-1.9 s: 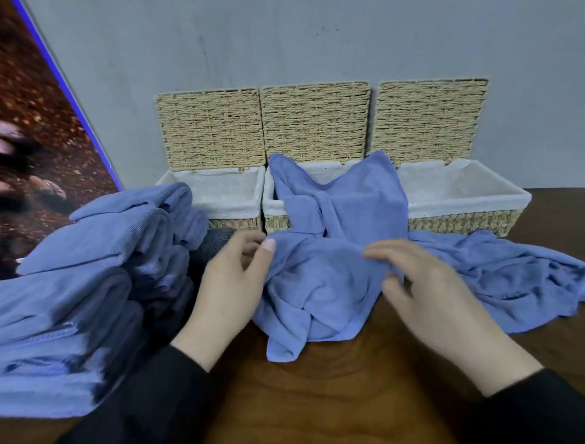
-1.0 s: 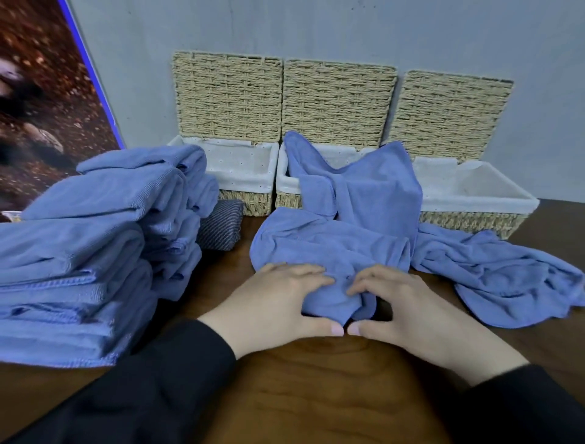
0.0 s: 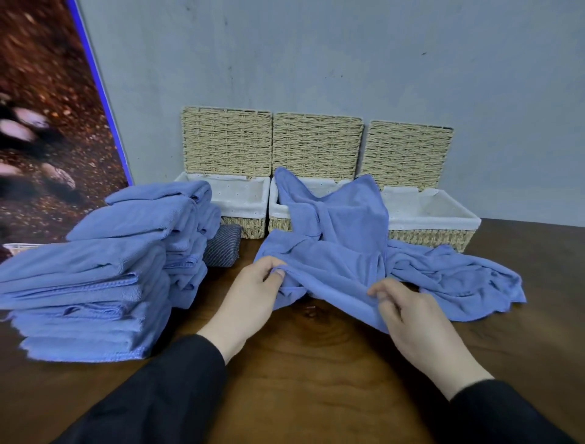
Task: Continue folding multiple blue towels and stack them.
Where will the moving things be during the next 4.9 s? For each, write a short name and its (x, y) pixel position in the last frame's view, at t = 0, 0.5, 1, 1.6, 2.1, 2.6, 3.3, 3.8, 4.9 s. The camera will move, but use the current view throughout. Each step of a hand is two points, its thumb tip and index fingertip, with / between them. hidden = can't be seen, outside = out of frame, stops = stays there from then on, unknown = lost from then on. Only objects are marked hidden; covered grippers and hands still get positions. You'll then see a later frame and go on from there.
blue towel: (329, 247) (333, 253) (357, 216) (348, 248) (334, 282) (334, 296) (334, 296) (336, 286) (336, 305)
left hand: (280, 267)/(289, 281) (250, 268)/(256, 272) (220, 120)/(238, 122) (257, 182)/(263, 188) (253, 339)/(249, 360) (295, 325)/(277, 334) (303, 242)/(302, 226) (288, 234)/(289, 241) (336, 250)/(344, 234)
right hand: (373, 298)/(370, 303) (417, 301)/(423, 306) (528, 173)/(533, 176) (459, 199)/(451, 213) (423, 382)/(432, 391) (388, 347)/(394, 358) (364, 230)/(363, 229) (384, 197)/(382, 185) (355, 262)/(343, 260)

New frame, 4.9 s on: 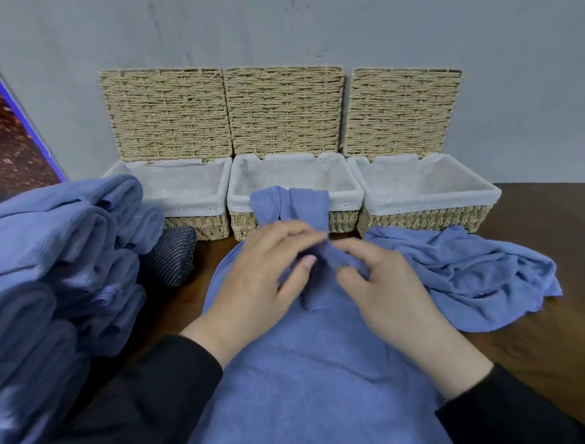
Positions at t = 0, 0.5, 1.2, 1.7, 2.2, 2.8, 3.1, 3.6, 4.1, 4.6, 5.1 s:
blue towel: (320, 325) (337, 343) (336, 329) (331, 319) (320, 400) (312, 395) (303, 428) (305, 427) (304, 435) outside outside
left hand: (311, 258)/(322, 234) (315, 292)/(287, 295) (217, 230)/(215, 232) (170, 147)/(185, 153) (140, 198)/(166, 198) (204, 313)/(211, 323) outside outside outside outside outside
right hand: (339, 270)/(323, 270) (409, 250)/(393, 272) (475, 192)/(452, 180) (479, 164)/(461, 186) (471, 225)/(437, 228) (398, 331)/(374, 338) outside outside outside outside (403, 356)/(389, 313)

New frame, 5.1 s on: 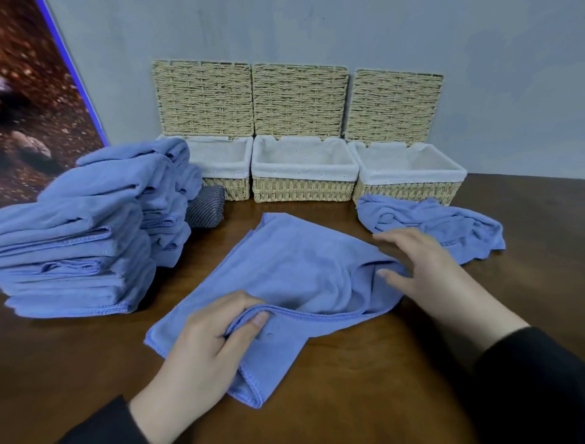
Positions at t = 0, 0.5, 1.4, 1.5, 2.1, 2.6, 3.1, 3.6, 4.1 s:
blue towel: (288, 284) (281, 252) (318, 188) (323, 189) (336, 242) (329, 288) (329, 288) (329, 302) (321, 307)
left hand: (264, 311)/(270, 330) (185, 187)/(200, 209) (166, 75)/(171, 95) (178, 79)/(183, 96) (210, 258)/(223, 259) (294, 288)/(301, 265) (304, 287)/(303, 253) (298, 289)/(297, 252) (295, 293)/(294, 253)
right hand: (378, 272)/(370, 244) (466, 203)/(449, 209) (498, 87)/(507, 77) (486, 92)/(479, 77) (449, 287)/(440, 284) (358, 288)/(346, 267) (354, 259)/(357, 230) (377, 231)/(359, 213) (372, 231)/(354, 229)

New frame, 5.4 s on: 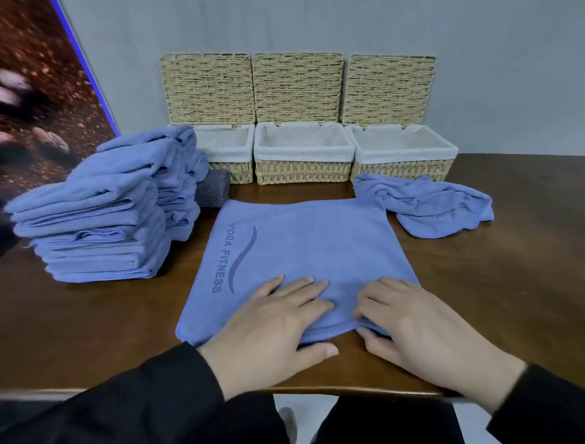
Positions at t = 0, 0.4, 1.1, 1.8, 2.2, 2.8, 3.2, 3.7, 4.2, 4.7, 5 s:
blue towel: (303, 261) (302, 253) (310, 276) (308, 266) (283, 267) (299, 252) (299, 252) (296, 233) (308, 232) stops
left hand: (336, 343)/(335, 298) (215, 307)/(234, 285) (209, 236)/(204, 258) (280, 270)/(288, 243) (267, 249)/(240, 255) (273, 249)/(282, 230) (271, 276)/(280, 250) (275, 297)/(293, 256) (284, 212)/(293, 213) (300, 218)/(307, 202) (297, 229)/(302, 209)
right hand: (357, 331)/(362, 329) (403, 313)/(387, 293) (408, 230)/(406, 240) (333, 262)/(322, 251) (315, 242)/(322, 252) (326, 223)/(318, 216) (357, 286)/(322, 279) (333, 254)/(344, 270) (339, 201)/(333, 214) (316, 217)/(305, 202) (321, 229)/(311, 207)

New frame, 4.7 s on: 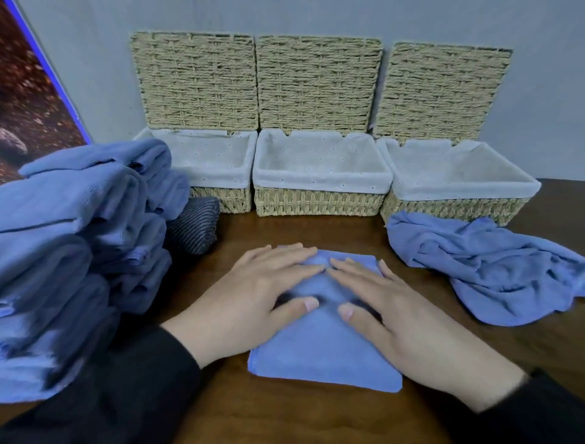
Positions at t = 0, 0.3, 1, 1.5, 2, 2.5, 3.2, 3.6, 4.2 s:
blue towel: (326, 322) (326, 322) (329, 302) (324, 314) (323, 315) (313, 281) (262, 230) (248, 224) (248, 224)
blue towel: (494, 264) (494, 264) (494, 264) (494, 264) (494, 264) (494, 264) (494, 264) (494, 264) (481, 268)
left hand: (316, 299)/(325, 261) (309, 312)/(316, 267) (297, 335)/(303, 315) (293, 295)/(278, 283) (297, 359)/(297, 272) (273, 279)/(271, 262) (269, 280)/(264, 234) (243, 259)/(251, 232) (389, 274)/(385, 221)
right hand: (342, 304)/(323, 264) (346, 313)/(331, 268) (354, 351)/(346, 312) (356, 308)/(357, 290) (361, 371)/(340, 283) (360, 266)/(346, 257) (292, 224)/(306, 208) (271, 244)/(272, 221) (427, 252)/(425, 264)

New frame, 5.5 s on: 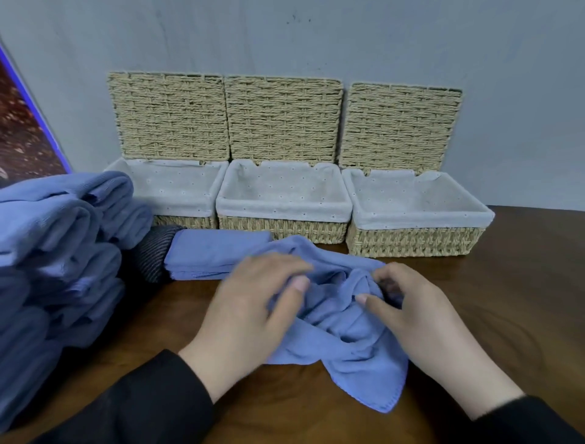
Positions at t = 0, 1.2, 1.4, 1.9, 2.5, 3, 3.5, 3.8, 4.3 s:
blue towel: (336, 316) outside outside (206, 310) hidden (315, 260) (305, 284) (300, 265) (307, 252)
left hand: (300, 276)/(311, 260) (309, 349)/(279, 329) (228, 277)/(176, 282) (87, 105)/(78, 94) outside (223, 107)/(220, 99) (272, 345)/(289, 301) (255, 284)/(261, 289) (296, 303)/(297, 296)
right hand: (361, 298)/(375, 300) (380, 265)/(420, 328) (425, 244)/(437, 263) (476, 103)/(454, 115) outside (408, 150)/(420, 137) (371, 380)/(371, 349) (378, 306)/(379, 307) (319, 333)/(332, 319)

